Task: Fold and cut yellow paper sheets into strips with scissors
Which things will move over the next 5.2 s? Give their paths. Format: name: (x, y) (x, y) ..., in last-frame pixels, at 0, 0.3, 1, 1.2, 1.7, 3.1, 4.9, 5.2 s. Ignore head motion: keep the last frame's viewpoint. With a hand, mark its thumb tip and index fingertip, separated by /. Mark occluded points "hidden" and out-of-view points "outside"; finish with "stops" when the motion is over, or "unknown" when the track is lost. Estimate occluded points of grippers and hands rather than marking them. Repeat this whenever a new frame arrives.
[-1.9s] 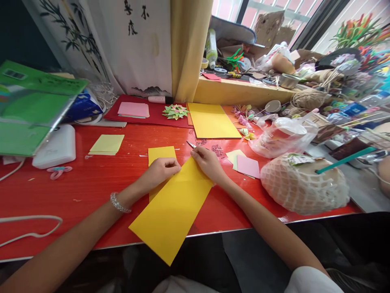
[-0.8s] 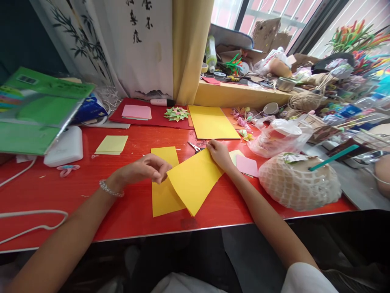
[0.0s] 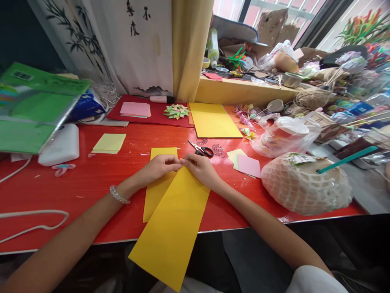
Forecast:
creased yellow paper sheet: (172, 224) (174, 219) (168, 226) (172, 222) (171, 207) (193, 172) (198, 172) (184, 174)
left hand: (183, 165)/(179, 170) (183, 166)/(177, 170) (185, 169)/(184, 173) (183, 168)/(172, 174) (183, 167)/(176, 174) (179, 160)/(178, 159) (165, 157)/(170, 152) (146, 135)/(153, 145)
right hand: (182, 160)/(184, 167) (184, 156)/(188, 164) (180, 162)/(183, 168) (182, 160)/(185, 167) (190, 150)/(193, 157) (215, 134)/(217, 141) (194, 146)/(194, 163) (202, 140)/(198, 149)

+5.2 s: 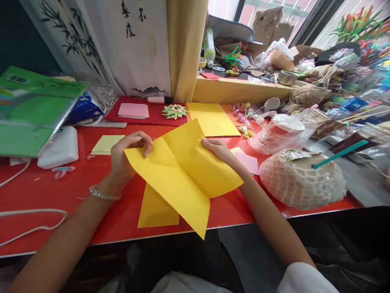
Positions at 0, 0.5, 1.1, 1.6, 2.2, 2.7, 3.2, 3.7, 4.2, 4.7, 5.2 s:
creased yellow paper sheet: (183, 173) (176, 167) (186, 169) (181, 190) (175, 222) (177, 226) (179, 224) (177, 208) (176, 191) stops
left hand: (145, 135)/(151, 145) (159, 142)/(158, 140) (187, 194)/(193, 187) (173, 152)/(171, 146) (179, 169)/(174, 171) (181, 169)/(176, 172) (181, 168)/(176, 172) (172, 159)/(172, 161) (170, 162)/(173, 149) (162, 157)/(161, 146) (162, 152)/(161, 154)
right hand: (200, 139)/(196, 148) (204, 145)/(201, 141) (204, 142)/(198, 146) (199, 160)/(193, 155) (176, 171)/(178, 171) (177, 169)/(181, 173) (177, 169)/(181, 173) (177, 166)/(175, 153) (172, 164)/(173, 148) (174, 158)/(174, 145) (177, 155)/(175, 142)

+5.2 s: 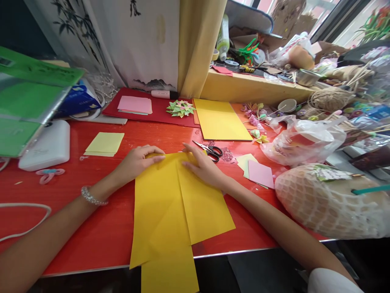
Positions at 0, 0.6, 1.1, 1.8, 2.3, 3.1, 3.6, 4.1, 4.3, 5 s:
creased yellow paper sheet: (180, 205) (181, 225) (180, 232) (183, 221) (185, 220) (186, 223) stops
left hand: (166, 157)/(164, 158) (174, 169)/(172, 167) (176, 172)/(174, 174) (172, 165)/(171, 168) (170, 163)/(167, 167) stops
right hand: (184, 162)/(181, 145) (183, 163)/(181, 167) (178, 169)/(177, 174) (183, 163)/(183, 169) (185, 161)/(185, 167) stops

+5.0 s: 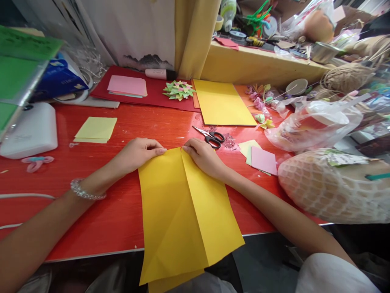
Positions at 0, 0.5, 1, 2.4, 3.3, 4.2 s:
creased yellow paper sheet: (186, 209) (180, 191) (179, 187) stops
left hand: (167, 150)/(164, 155) (160, 141)/(160, 143) (171, 161)/(167, 141) (171, 167)/(167, 147) (168, 167)/(165, 148) (166, 169)/(161, 149)
right hand: (184, 146)/(186, 153) (183, 148)/(181, 139) (177, 158)/(175, 142) (174, 167)/(175, 147) unknown

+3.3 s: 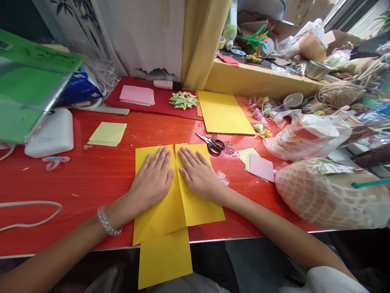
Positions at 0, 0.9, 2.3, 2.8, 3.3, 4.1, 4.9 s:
creased yellow paper sheet: (179, 190) (179, 189) (178, 183) (178, 185) (177, 186) (174, 186) (153, 190)
long yellow paper strip: (165, 255) (165, 255) (165, 255) (165, 255) (164, 261) (168, 265) (168, 275)
left hand: (172, 170)/(170, 152) (170, 172)/(167, 153) (175, 196)/(172, 171) (174, 195)/(171, 172) (174, 196)/(170, 172) (174, 197)/(169, 172) (173, 199)/(166, 174)

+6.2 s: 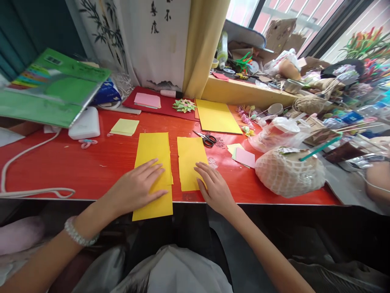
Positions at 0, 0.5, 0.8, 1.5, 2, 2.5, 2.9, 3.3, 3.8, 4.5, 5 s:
creased yellow paper sheet: (153, 159) (150, 153) (178, 153) (192, 157) (238, 148) (198, 161) (195, 159) (193, 118) (188, 126) (184, 125) (181, 125)
long yellow paper strip: (154, 202) (156, 171) stops
yellow paper half-sheet: (193, 161) (193, 161) (193, 161) (193, 161) (193, 161) (193, 161) (182, 169) (193, 121) (188, 128) (184, 127) (181, 127)
left hand: (166, 187)/(166, 168) (152, 175)/(161, 172) (180, 180)/(190, 171) (200, 181)/(196, 176) (186, 142)/(185, 138) (186, 139)/(185, 139) (186, 135)/(183, 136) (166, 108)/(165, 109) (169, 123)/(168, 122) (162, 121)/(159, 124) (161, 123)/(158, 126)
right hand: (198, 181)/(191, 168) (197, 185)/(196, 171) (204, 180)/(202, 166) (206, 179)/(207, 165) (257, 173)/(263, 163) (189, 182)/(182, 179) (191, 182)/(189, 170) (220, 132)/(212, 131) (209, 127)/(206, 128) (210, 127)/(205, 128) (204, 131)/(200, 129)

